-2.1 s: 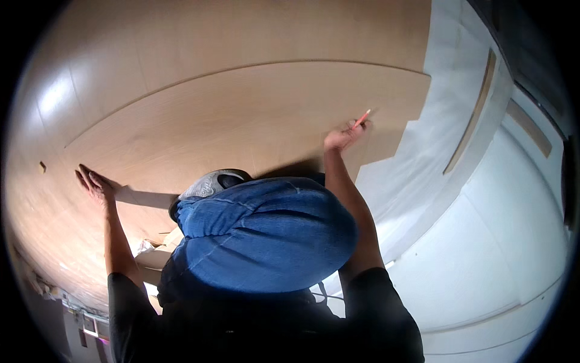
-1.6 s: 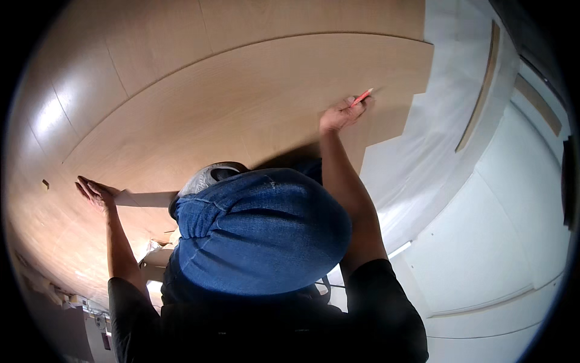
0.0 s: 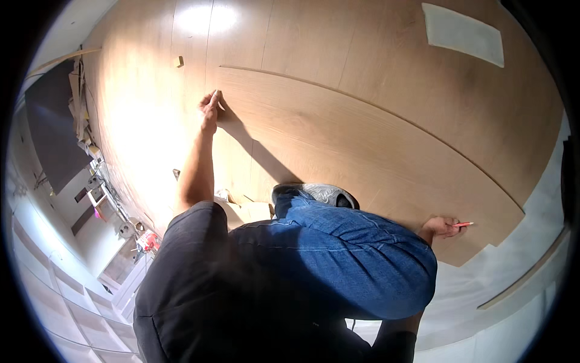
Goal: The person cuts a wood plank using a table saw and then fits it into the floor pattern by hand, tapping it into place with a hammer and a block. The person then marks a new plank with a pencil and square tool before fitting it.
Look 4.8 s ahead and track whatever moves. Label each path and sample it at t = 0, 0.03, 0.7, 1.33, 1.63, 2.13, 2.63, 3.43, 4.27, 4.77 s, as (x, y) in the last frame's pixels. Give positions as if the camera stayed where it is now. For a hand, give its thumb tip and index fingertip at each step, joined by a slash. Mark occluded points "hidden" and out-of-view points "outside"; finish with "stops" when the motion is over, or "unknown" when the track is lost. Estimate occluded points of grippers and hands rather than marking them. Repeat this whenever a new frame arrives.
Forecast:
red pencil: (462, 224) (462, 224) (462, 229) (450, 215) (451, 216) (451, 217) (523, 207) (516, 200) (516, 201) (472, 241)
long wood floor plank: (362, 145) (362, 145) (372, 145) (382, 155) (420, 170) (444, 184) (455, 183) stops
left hand: (218, 92)/(219, 91) (218, 92)/(220, 91) (214, 91)/(218, 87) (202, 87)/(201, 84) (369, 112)/(382, 104) (451, 193)/(465, 192) (447, 188)/(462, 192) (447, 188)/(460, 191) (448, 188)/(460, 192) (442, 181)/(458, 185)
right hand: (458, 221)/(463, 222) (458, 221)/(463, 222) (455, 229)/(461, 227) (447, 214)/(449, 216) (447, 216)/(456, 221) (457, 223)/(459, 219) (532, 213)/(530, 208) (527, 203)/(521, 204) (527, 204)/(521, 205) (472, 245)/(482, 246)

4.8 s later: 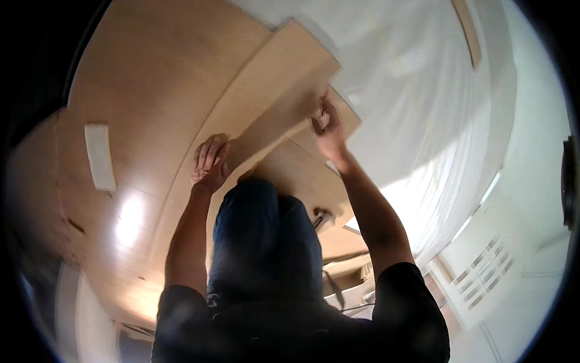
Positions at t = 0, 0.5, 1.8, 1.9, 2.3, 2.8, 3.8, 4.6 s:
red pencil: (324, 102) (295, 163) stops
short wood floor plank: hidden hidden (364, 268) (367, 246) (298, 24) outside outside outside
left hand: (221, 163)/(226, 145) (184, 164)/(183, 146) (340, 274)/(346, 256) (343, 243)/(346, 230) (202, 2)/(211, 3) (183, 5)/outside (182, 12)/outside (183, 10)/outside
right hand: (313, 117)/(321, 99) (343, 244)/(349, 243) (405, 271)/(401, 261) (409, 248)/(409, 235) (337, 12)/(343, 13) outside outside outside

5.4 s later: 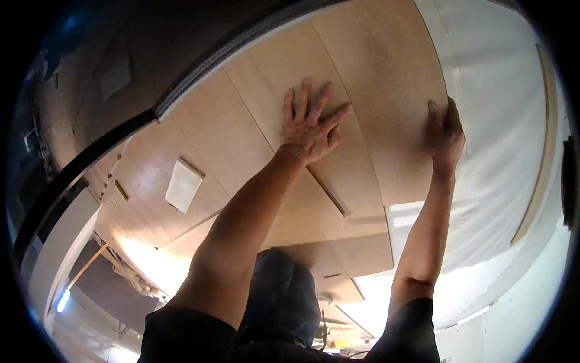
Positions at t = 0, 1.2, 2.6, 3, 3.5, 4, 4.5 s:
short wood floor plank: (396, 100) (397, 161) (387, 102) (386, 112) (393, 111) (402, 113) (371, 118)
left hand: (337, 130)/(350, 110) (332, 124)/(344, 103) (329, 121)/(343, 101) (330, 122)/(344, 104) (328, 118)/(342, 101) (324, 116)/(339, 97) (335, 114)/(345, 94)
right hand: (434, 102)/(442, 97) (431, 103)/(443, 97) (418, 87)/(436, 87) (422, 90)/(438, 88) (417, 93)/(437, 87) (407, 113)/(439, 104) (345, 168)/(369, 151)

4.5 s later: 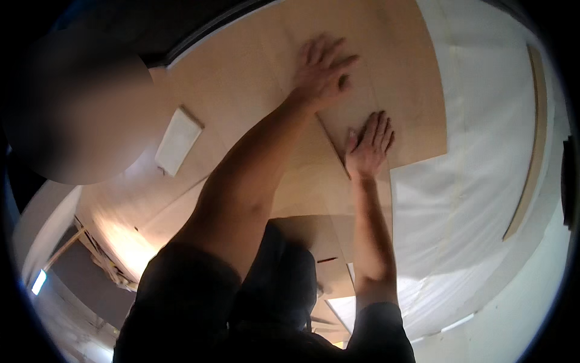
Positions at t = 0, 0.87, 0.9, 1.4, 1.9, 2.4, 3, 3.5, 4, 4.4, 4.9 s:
red pencil: (327, 260) (338, 243) (341, 243) (289, 194) (286, 179) (324, 133) (318, 157) (354, 135) (357, 112) (346, 102) (347, 107)
long wood floor plank: (240, 209) (240, 209) (240, 209) (215, 197) (227, 190) (210, 161) (222, 150) (223, 134) (195, 145) (185, 140) (191, 135)
white tapping block: (179, 141) (166, 227) (172, 230) (165, 262) (165, 262) (165, 262) (210, 215) (201, 230) stops
left hand: (346, 74)/(357, 56) (195, 210)/(170, 189) (199, 218)/(174, 197) (177, 164)/(168, 156) (183, 236)/(180, 238) (190, 199)/(173, 202) (228, 227)/(209, 207) (169, 196)/(156, 196) (153, 180)/(143, 176) stops
right hand: (353, 127)/(377, 112) (342, 246)/(343, 237) (343, 244)/(346, 236) (292, 195)/(289, 179) (279, 183)/(281, 162) (318, 139)/(326, 115) (307, 159)/(325, 141) (332, 134)/(366, 116) (348, 109)/(376, 96) (345, 98)/(369, 86) (344, 102)/(367, 89)

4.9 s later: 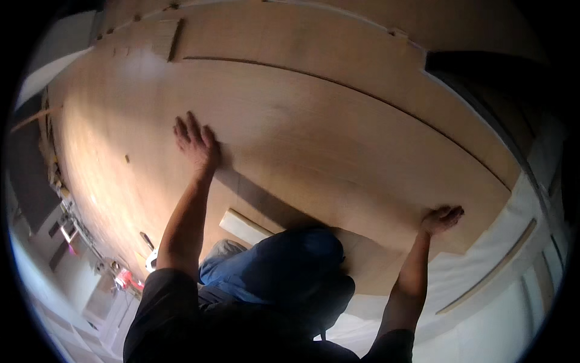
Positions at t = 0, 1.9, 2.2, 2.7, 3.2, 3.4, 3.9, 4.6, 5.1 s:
red pencil: (451, 214) (451, 202) (451, 201) (453, 201) (452, 204) (454, 203) (456, 203) (456, 199) (454, 195)
long wood floor plank: (322, 127) (319, 120) (320, 116) (322, 115) (320, 130) (345, 134) (365, 144) (364, 135) (378, 137)
left hand: (204, 129)/(188, 116) (203, 124)/(184, 112) (203, 125)/(185, 112) (203, 125)/(184, 113) (200, 124)/(183, 111) (197, 127)/(182, 115) (193, 124)/(177, 112) (190, 122)/(174, 112) (186, 117)/(178, 104)
right hand: (448, 207)/(460, 206) (448, 196)/(461, 195) (449, 196)/(461, 194) (449, 196)/(461, 194) (446, 195)/(458, 195) (444, 197)/(456, 195) (444, 195)/(459, 196) (441, 192)/(457, 193) (440, 190)/(456, 189)

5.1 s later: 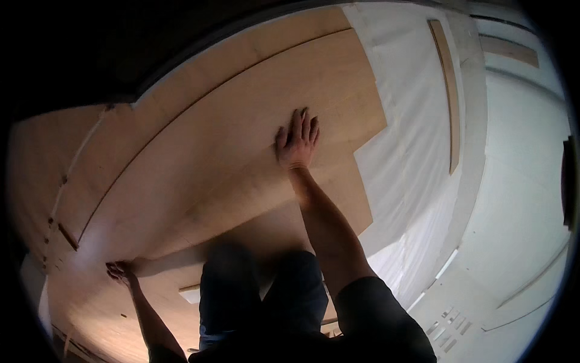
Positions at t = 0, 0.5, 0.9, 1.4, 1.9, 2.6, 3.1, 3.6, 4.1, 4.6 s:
red pencil: (303, 116) (303, 121) (339, 112) (373, 28) (365, 26) (364, 26) (389, 81) (349, 296) (360, 289) hidden
long wood floor plank: (199, 154) (199, 154) (199, 154) (199, 154) (199, 154) (199, 154) (199, 154) (199, 154) (207, 156) (219, 166)
left hand: (117, 257)/(105, 256) (304, 93)/(308, 73) (297, 97)/(300, 79) (296, 98)/(301, 81) (296, 97)/(302, 81) (299, 96)/(301, 81) (297, 96)/(304, 76) (201, 102)/(190, 84) (194, 150)/(177, 128) (203, 180)/(192, 170)
right hand: (283, 129)/(300, 110) (284, 135)/(299, 115) (317, 124)/(335, 109) (367, 26)/(362, 28) (360, 27)/(357, 29) (360, 26)/(357, 28) (384, 77)/(383, 76) (343, 297)/(347, 292) (360, 285)/(358, 283) (400, 297)/(398, 292)

